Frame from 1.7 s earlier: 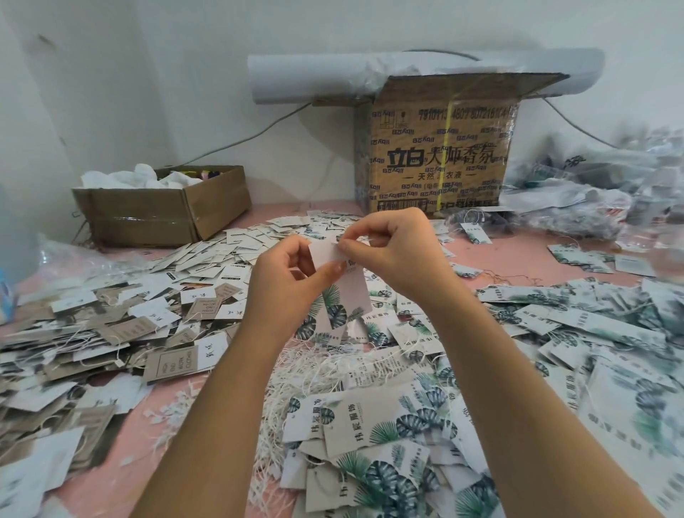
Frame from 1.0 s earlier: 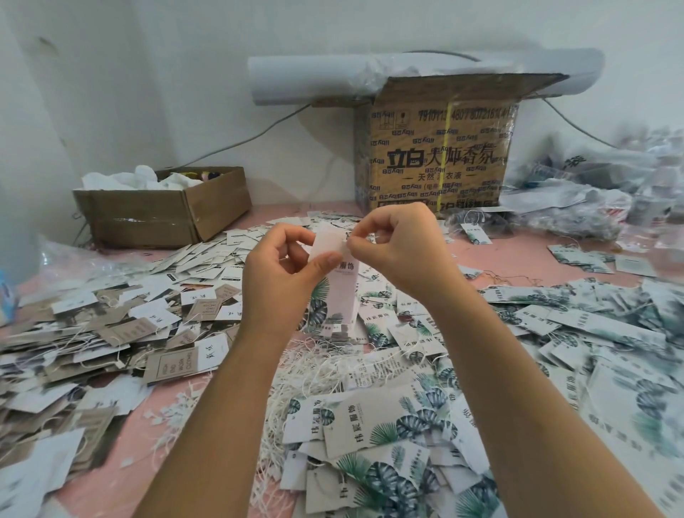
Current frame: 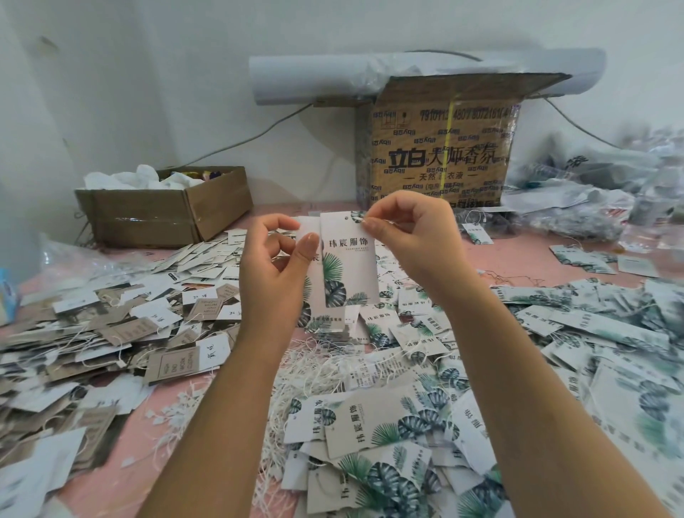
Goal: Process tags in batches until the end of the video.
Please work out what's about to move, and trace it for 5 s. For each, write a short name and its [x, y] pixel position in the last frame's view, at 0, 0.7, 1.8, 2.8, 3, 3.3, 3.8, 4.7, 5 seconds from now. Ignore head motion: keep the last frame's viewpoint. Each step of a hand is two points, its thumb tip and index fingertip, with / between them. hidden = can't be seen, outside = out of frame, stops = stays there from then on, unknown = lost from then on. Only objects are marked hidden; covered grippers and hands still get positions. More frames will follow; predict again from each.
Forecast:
leaf-print paper tag: [348, 260] [337, 271] [341, 275] [323, 288] [307, 285] [296, 294] [326, 317] [346, 322] [344, 322]
leaf-print paper tag: [311, 280] hidden hidden hidden hidden hidden [316, 330] [324, 338] [324, 338]
white tag string: [383, 222] [375, 232] [373, 231] [333, 246] [333, 243] [336, 252] [342, 260] [344, 267] [346, 267]
left hand: [320, 225]/[300, 223] [336, 243]/[311, 221] [345, 241]/[345, 224] [300, 239]/[309, 242] [279, 236]/[286, 236] [270, 238]/[274, 236] [318, 245]/[313, 233] [344, 256]/[338, 248] [343, 254]/[335, 248]
right hand: [360, 224]/[363, 222] [349, 229]/[349, 235] [344, 228]/[343, 235] [339, 239]/[344, 252] [378, 238]/[376, 247] [390, 243]/[388, 244] [375, 238]/[369, 229] [335, 244]/[343, 251] [343, 246]/[342, 255]

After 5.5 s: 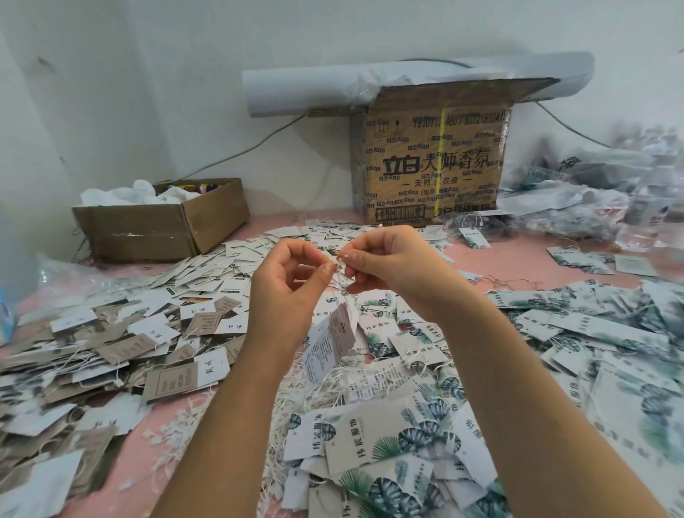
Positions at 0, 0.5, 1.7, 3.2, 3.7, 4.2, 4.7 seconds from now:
leaf-print paper tag: [340, 333] [339, 334] [342, 335] [329, 291] [376, 348] [393, 404] [393, 419]
leaf-print paper tag: hidden hidden hidden hidden [323, 315] [298, 330] [299, 333]
left hand: [335, 264]/[326, 259] [335, 263]/[326, 259] [337, 267]/[329, 263] [319, 276]/[304, 245] [309, 331]/[310, 336] [317, 356]/[302, 353] [305, 358]/[305, 360]
right hand: [338, 258]/[335, 264] [336, 259]/[335, 264] [336, 263]/[337, 269] [338, 259]/[326, 282] [376, 332]/[369, 329] [382, 383]/[388, 378] [357, 354]/[366, 355]

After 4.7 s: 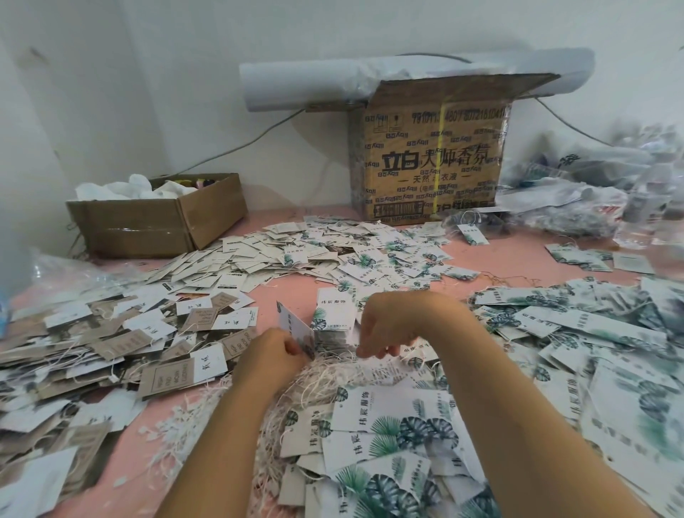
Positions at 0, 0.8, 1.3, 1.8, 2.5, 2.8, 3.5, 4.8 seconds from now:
leaf-print paper tag: [296, 329] [292, 319] [288, 316] [286, 314] [295, 326] [295, 331] [290, 305] [322, 316]
leaf-print paper tag: hidden hidden hidden [376, 329] [376, 329] [376, 329] [377, 325] [376, 288]
white tag string: hidden [329, 348] [335, 344] [343, 312] [365, 280] hidden hidden hidden
left hand: [302, 354]/[303, 356] [336, 348]/[343, 350] [340, 348]/[342, 349] [314, 334]/[318, 341] [313, 311]/[318, 308] [305, 313]/[304, 330] [300, 315]/[289, 307] [316, 321]/[303, 302]
right hand: [354, 350]/[364, 351] [340, 363]/[333, 362] [337, 333]/[336, 341] [362, 290]/[382, 302] [363, 268]/[368, 275] [373, 330]/[375, 321] [368, 338]/[400, 325] [390, 296]/[396, 298]

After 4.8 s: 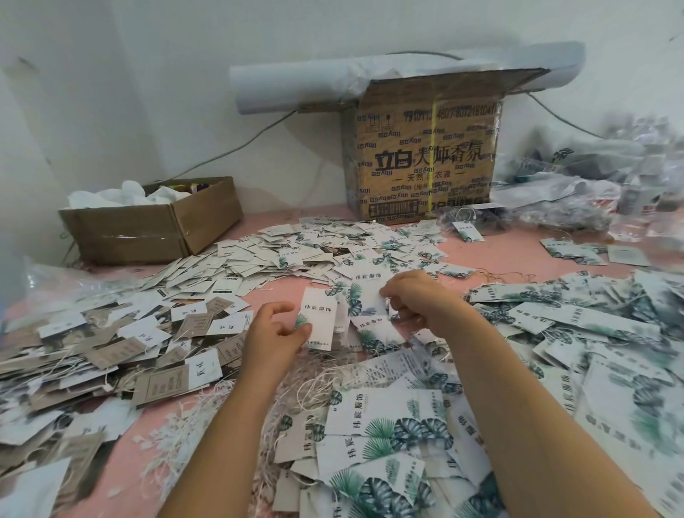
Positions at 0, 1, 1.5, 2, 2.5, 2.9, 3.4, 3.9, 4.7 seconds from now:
leaf-print paper tag: [316, 318] [299, 310] [295, 317] [294, 321] hidden hidden hidden hidden [276, 303]
leaf-print paper tag: [369, 289] [321, 317] [319, 305] [319, 306] [322, 309] [322, 310] [329, 312] [324, 323] [297, 313]
white tag string: hidden hidden [339, 280] [340, 272] [330, 273] [326, 274] [318, 272] [309, 281] [312, 276]
left hand: [310, 323]/[296, 305] [309, 293]/[317, 294] [310, 283]/[314, 285] [314, 287]/[308, 271] [318, 284]/[319, 271] [322, 284]/[327, 270] [314, 280]/[319, 272] [304, 289]/[309, 288] [244, 275]/[244, 272]
right hand: [383, 296]/[389, 298] [336, 310]/[352, 310] [348, 293]/[345, 287] [340, 268]/[344, 272] [331, 271]/[329, 277] [326, 269]/[325, 277] [317, 272]/[319, 277] [305, 283]/[315, 291] [359, 266]/[357, 277]

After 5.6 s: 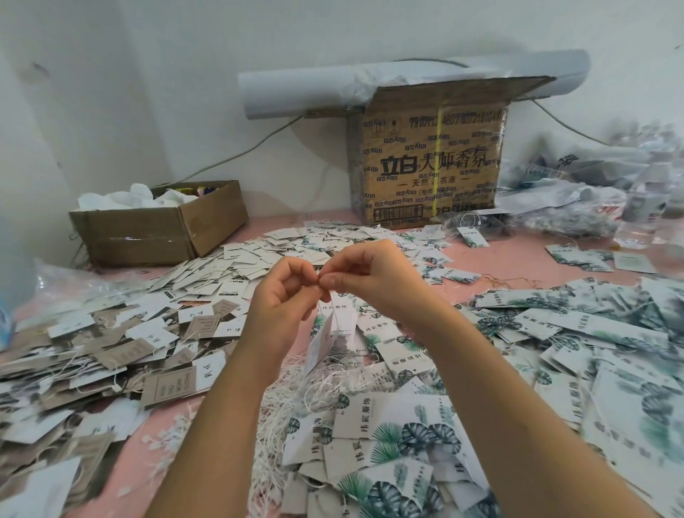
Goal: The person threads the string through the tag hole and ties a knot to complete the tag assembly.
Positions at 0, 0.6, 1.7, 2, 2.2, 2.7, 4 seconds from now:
leaf-print paper tag: [324, 341] [323, 343] [306, 361] [307, 361] [307, 360] [308, 353] [329, 293]
left hand: [318, 288]/[315, 283] [315, 282]/[317, 278] [330, 284]/[334, 289] [333, 286]/[336, 290] [334, 284]/[336, 290] [330, 278]/[320, 280] [322, 272]/[288, 238]

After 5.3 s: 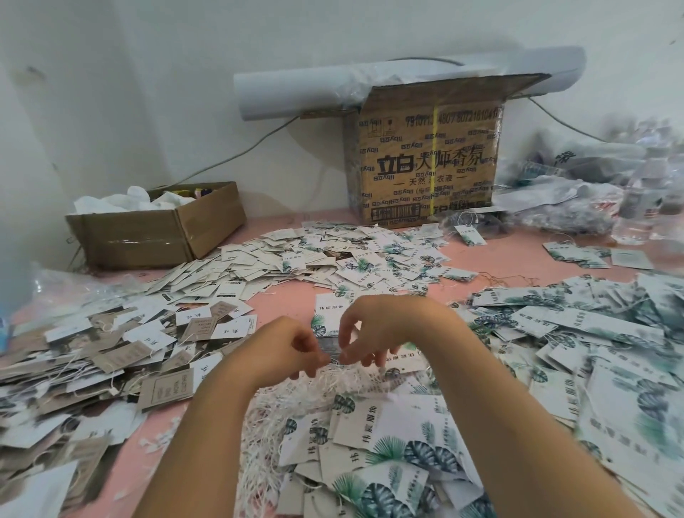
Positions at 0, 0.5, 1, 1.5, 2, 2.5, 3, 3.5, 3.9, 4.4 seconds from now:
white tag string: [333, 363] [326, 353] [335, 318] [353, 293] [348, 333] [353, 336] [329, 308] hidden hidden hidden
left hand: [331, 355]/[322, 366] [326, 326]/[328, 345] [328, 313]/[330, 343] [333, 323]/[334, 352] [322, 339]/[331, 353] [324, 314]/[333, 335] [324, 299]/[332, 305] [314, 334]/[310, 313] [324, 340]/[320, 310] [325, 343]/[324, 310]
right hand: [336, 359]/[341, 349] [330, 354]/[331, 361] [347, 292]/[348, 303] [382, 244]/[372, 247] [372, 321]/[372, 327] [382, 339]/[395, 346] [340, 305]/[325, 302] [333, 324]/[353, 313] [343, 319]/[353, 325] [349, 317]/[355, 334]

